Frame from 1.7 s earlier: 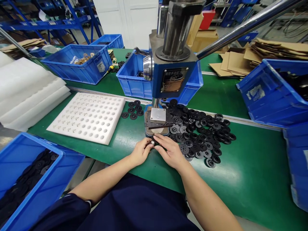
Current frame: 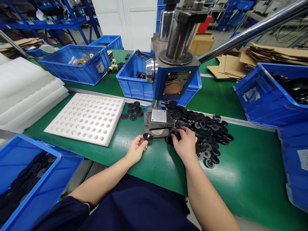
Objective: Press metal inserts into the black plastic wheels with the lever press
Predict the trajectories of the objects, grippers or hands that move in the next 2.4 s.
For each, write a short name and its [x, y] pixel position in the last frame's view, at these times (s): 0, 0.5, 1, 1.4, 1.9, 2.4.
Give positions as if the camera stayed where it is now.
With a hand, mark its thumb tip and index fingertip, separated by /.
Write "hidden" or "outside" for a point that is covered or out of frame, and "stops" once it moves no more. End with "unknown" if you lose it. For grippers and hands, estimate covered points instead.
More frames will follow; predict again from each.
black plastic wheel: [148, 137] [148, 137] [151, 141] [150, 141] [152, 142] [151, 144]
small metal insert: [148, 136] [148, 136] [151, 140] stops
black plastic wheel: [177, 134] [173, 140] [173, 139] [176, 137] [166, 143] [160, 145]
left hand: [147, 140]/[147, 140] [150, 144]/[149, 141] [154, 147]/[151, 143] [154, 147]/[150, 144] stops
right hand: [175, 134]/[176, 130] [168, 141]/[170, 136] [170, 140]/[171, 138] [175, 138]/[175, 134] [163, 145]/[164, 141] [159, 148]/[159, 142]

